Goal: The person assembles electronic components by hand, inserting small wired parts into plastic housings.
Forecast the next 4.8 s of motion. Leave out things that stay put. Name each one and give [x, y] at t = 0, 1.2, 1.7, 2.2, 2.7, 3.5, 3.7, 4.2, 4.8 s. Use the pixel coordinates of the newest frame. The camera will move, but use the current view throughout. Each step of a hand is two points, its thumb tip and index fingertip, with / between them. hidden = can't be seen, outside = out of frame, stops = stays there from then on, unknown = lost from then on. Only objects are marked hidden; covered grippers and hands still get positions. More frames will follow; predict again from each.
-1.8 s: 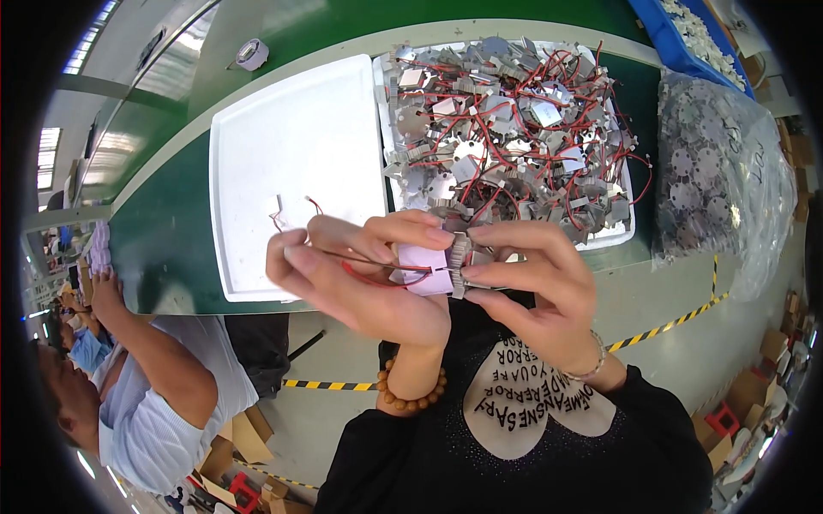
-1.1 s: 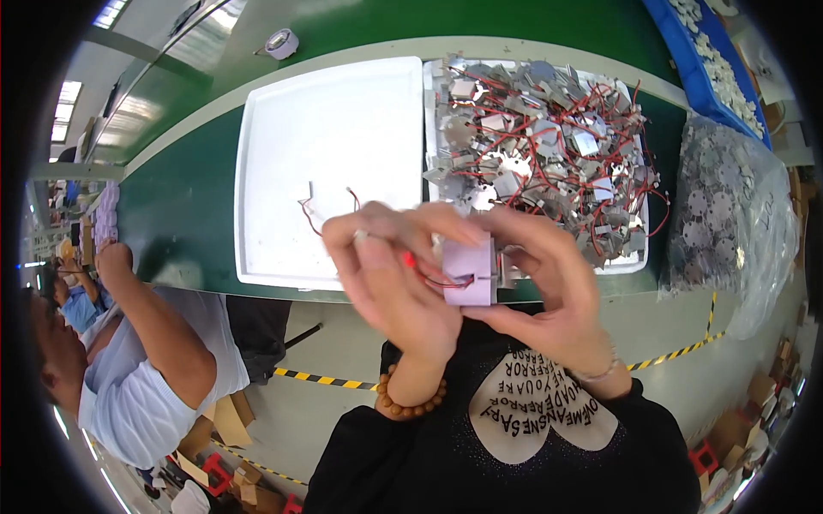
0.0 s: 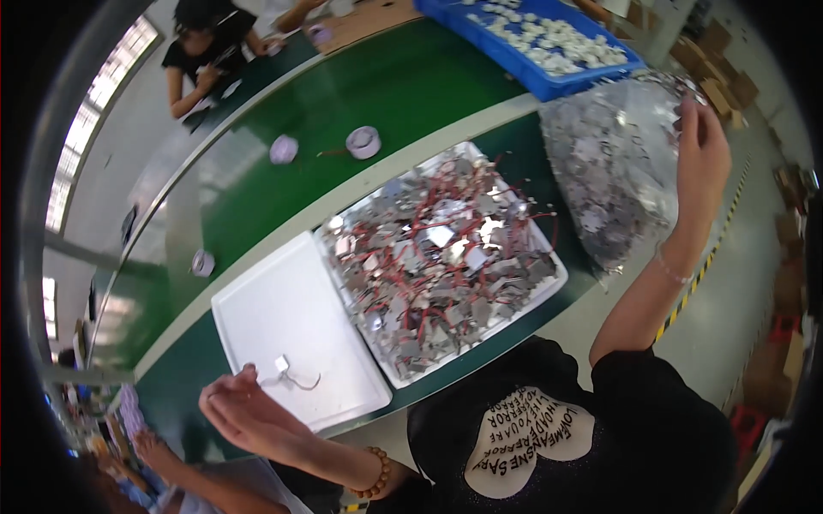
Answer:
purple plastic housing: [283, 149] [283, 149] [283, 149] [283, 149] [283, 149] [283, 149] [283, 149] [227, 252] [404, 291]
round metal heat sink: hidden hidden [438, 314] [437, 329] [428, 339] [466, 286] [486, 292] [442, 324] [422, 341]
white square chip with red wire: hidden [341, 364] [407, 352] [409, 354] [428, 348] hidden hidden hidden hidden
left hand: [211, 397]/[216, 382] [346, 367]/[335, 366] [422, 336]/[415, 336] [420, 344]/[419, 348] [406, 343]/[397, 295] [246, 243]/[237, 242] [252, 214]/[240, 216] [205, 254]/[210, 253] [369, 325]/[337, 286]
right hand: [670, 113]/[669, 110] [699, 164]/[698, 149] [458, 329]/[440, 287] [461, 348]/[447, 332] [451, 352]/[439, 333] [543, 360]/[520, 337] [529, 302]/[504, 286] [485, 310]/[452, 302] [414, 354]/[394, 353]

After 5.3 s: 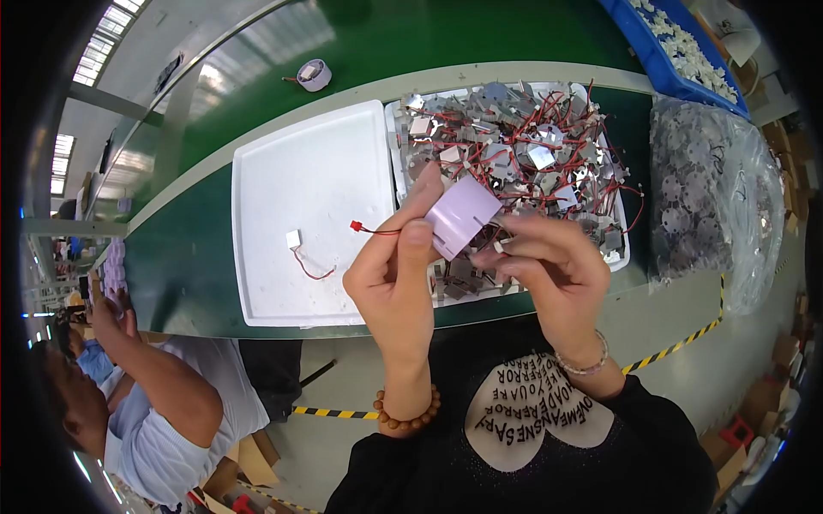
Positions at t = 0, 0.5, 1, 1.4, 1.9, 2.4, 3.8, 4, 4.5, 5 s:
purple plastic housing: [462, 216] [505, 239] [514, 242] [453, 291] [444, 295] [436, 295] [494, 21] stops
round metal heat sink: [465, 272] [488, 280] [499, 288] [508, 293] [470, 298] [456, 294] hidden hidden hidden hidden
white square chip with red wire: hidden hidden hidden [524, 292] [484, 311] hidden hidden hidden hidden hidden
white square chip with red wire: [293, 238] [293, 238] [293, 238] [293, 238] [293, 238] [293, 238] [291, 291] [297, 260] [322, 258] [320, 260]
left hand: [418, 220]/[428, 186] [475, 245]/[473, 212] [490, 271]/[488, 244] [410, 256]/[427, 254] [341, 240]/[361, 220] [322, 268]/[344, 248] [244, 282]/[243, 268] [260, 255]/[251, 230] [294, 250]/[295, 241] [302, 249]/[303, 244]
right hand: [508, 259]/[496, 235] [507, 270]/[514, 250] [519, 268]/[539, 240] [486, 312]/[488, 277] [476, 327]/[499, 255] [464, 331]/[460, 299] [768, 135]/[768, 126] [756, 200]/[752, 188] [731, 200]/[728, 174] [735, 212]/[734, 189]

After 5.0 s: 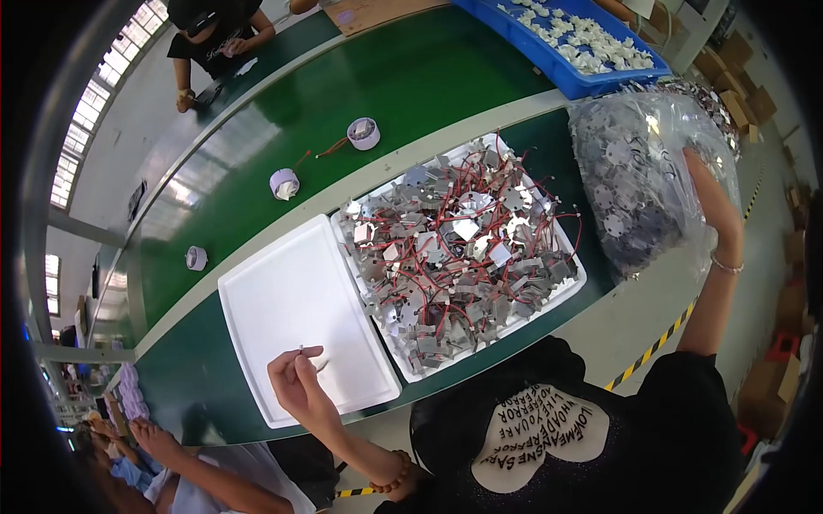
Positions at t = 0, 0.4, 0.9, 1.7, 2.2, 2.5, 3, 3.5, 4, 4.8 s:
purple plastic housing: [284, 184] [284, 184] [284, 184] [284, 184] [284, 184] [284, 184] [284, 184] [297, 260] [315, 330] [434, 369]
round metal heat sink: hidden hidden [546, 233] [447, 314] [443, 330] [441, 341] [388, 313] hidden hidden [490, 311]
white square chip with red wire: [315, 361] [325, 356] [408, 349] [424, 359] hidden hidden hidden hidden hidden hidden
left hand: [299, 355]/[298, 350] [316, 355]/[314, 353] [423, 332]/[409, 331] [455, 332]/[441, 330] [440, 355]/[451, 337] [468, 365]/[412, 305] [380, 322]/[351, 283] [243, 216]/[227, 213] [268, 340]/[297, 290] [387, 369]/[415, 304]
right hand: [684, 182]/[677, 159] [692, 193]/[686, 171] [571, 236]/[575, 196] [473, 340]/[462, 309] [473, 347]/[464, 317] [470, 350]/[457, 323] [517, 285]/[511, 276] [562, 252]/[543, 219] [467, 334]/[463, 324] [458, 378]/[453, 377]

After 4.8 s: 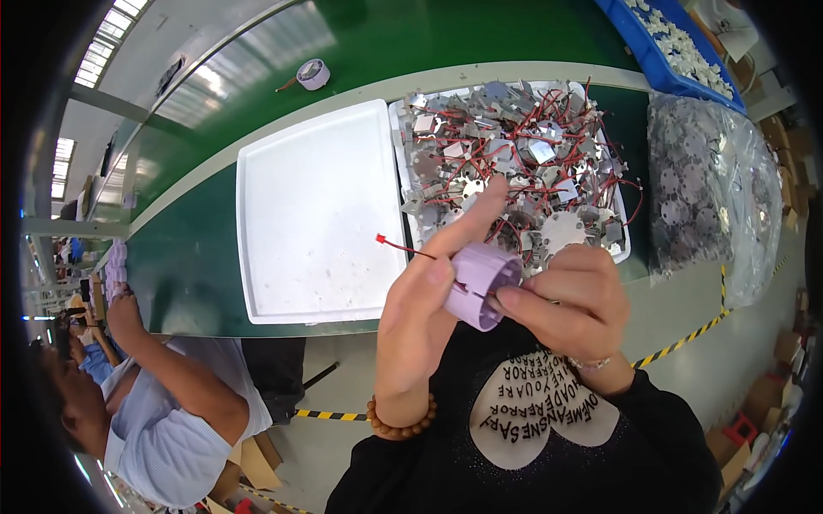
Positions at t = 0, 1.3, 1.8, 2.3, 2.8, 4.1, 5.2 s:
purple plastic housing: [481, 285] [423, 296] [422, 295] [416, 285] [414, 94] [426, 34] [426, 34]
purple plastic housing: hidden hidden hidden [384, 23] [384, 23] [309, 159] [476, 281]
round metal heat sink: [563, 234] [452, 291] [445, 293] [434, 281] [421, 98] hidden hidden
white square chip with red wire: hidden [469, 291] [468, 281] [446, 275] [428, 85] [451, 24] [451, 24]
left hand: [440, 264]/[485, 200] [325, 252]/[356, 238] [318, 262]/[346, 247] [317, 256]/[337, 246] [276, 66]/[298, 64] [312, 174]/[304, 139] [435, 307]/[463, 219]
right hand: [501, 305]/[506, 298] [464, 330]/[455, 258] [467, 319]/[460, 295] [444, 335]/[429, 289] [423, 132]/[416, 83] [454, 105]/[462, 97] [514, 286]/[502, 266]

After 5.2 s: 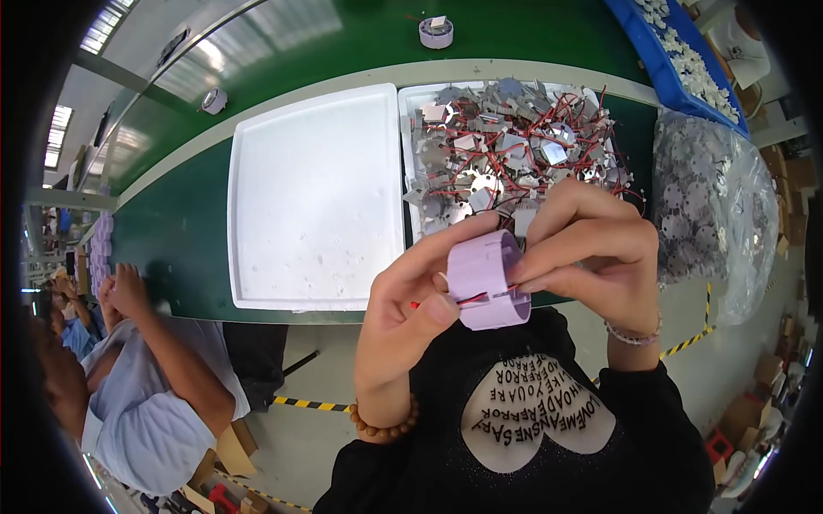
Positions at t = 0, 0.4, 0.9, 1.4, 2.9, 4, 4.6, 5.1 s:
purple plastic housing: [487, 280] [509, 296] [510, 290] [509, 291] [521, 263] [513, 257] [494, 292] [469, 294]
metal heat sink with wired chip: [525, 225] [553, 231] hidden hidden hidden hidden [541, 285] [500, 293]
left hand: [449, 305]/[478, 214] [469, 306]/[502, 244] [493, 323]/[511, 243] [492, 331]/[505, 253] [523, 326]/[517, 261] [508, 323]/[496, 261] [392, 225]/[435, 241] [352, 232]/[387, 215]
right hand: [527, 288]/[519, 267] [537, 301]/[537, 286] [532, 316]/[533, 299] [541, 320]/[542, 300] [532, 293]/[532, 276] [523, 307]/[524, 292] [498, 330]/[505, 281] [485, 334]/[486, 297]

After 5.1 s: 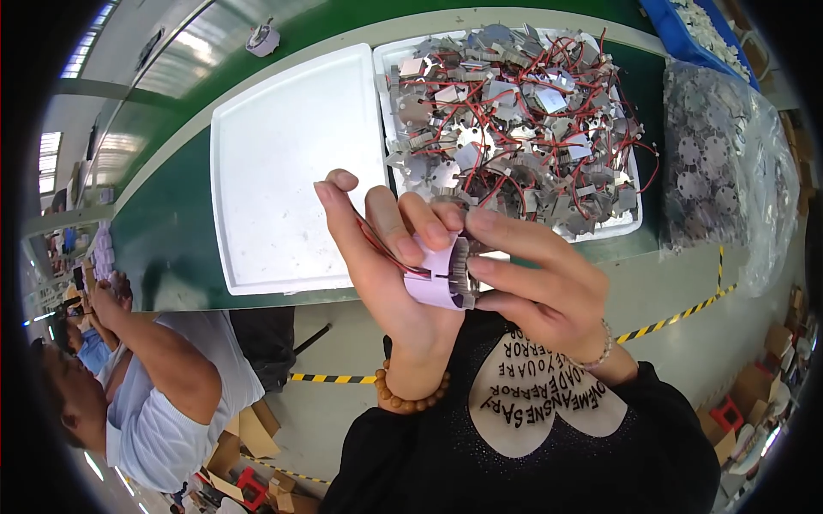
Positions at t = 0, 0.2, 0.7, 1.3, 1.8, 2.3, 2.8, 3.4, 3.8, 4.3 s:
purple plastic housing: [437, 271] [428, 264] [434, 119] outside outside stops
purple plastic housing: hidden hidden outside outside outside [322, 218] [433, 243] [469, 235] [504, 239] [497, 239]
metal heat sink with wired chip: [467, 274] [445, 259] [472, 118] outside outside outside outside hidden hidden hidden
metal heat sink with wired chip: hidden hidden hidden hidden hidden [518, 146] [496, 195] [519, 210] hidden hidden
left hand: [316, 204]/[354, 180] [302, 215]/[328, 191] [234, 169]/[258, 154] outside [297, 6]/outside [290, 235]/[313, 185] [402, 250]/[419, 211] [423, 244]/[446, 186] [474, 252]/[487, 207] [495, 262]/[490, 240]
right hand: [480, 307]/[474, 267] [462, 315]/[451, 260] [443, 210]/[423, 127] outside [473, 103]/[473, 79] [741, 119]/[575, 32] [518, 249]/[504, 219] [515, 257]/[525, 236] [519, 270]/[525, 246] [515, 270]/[520, 252]

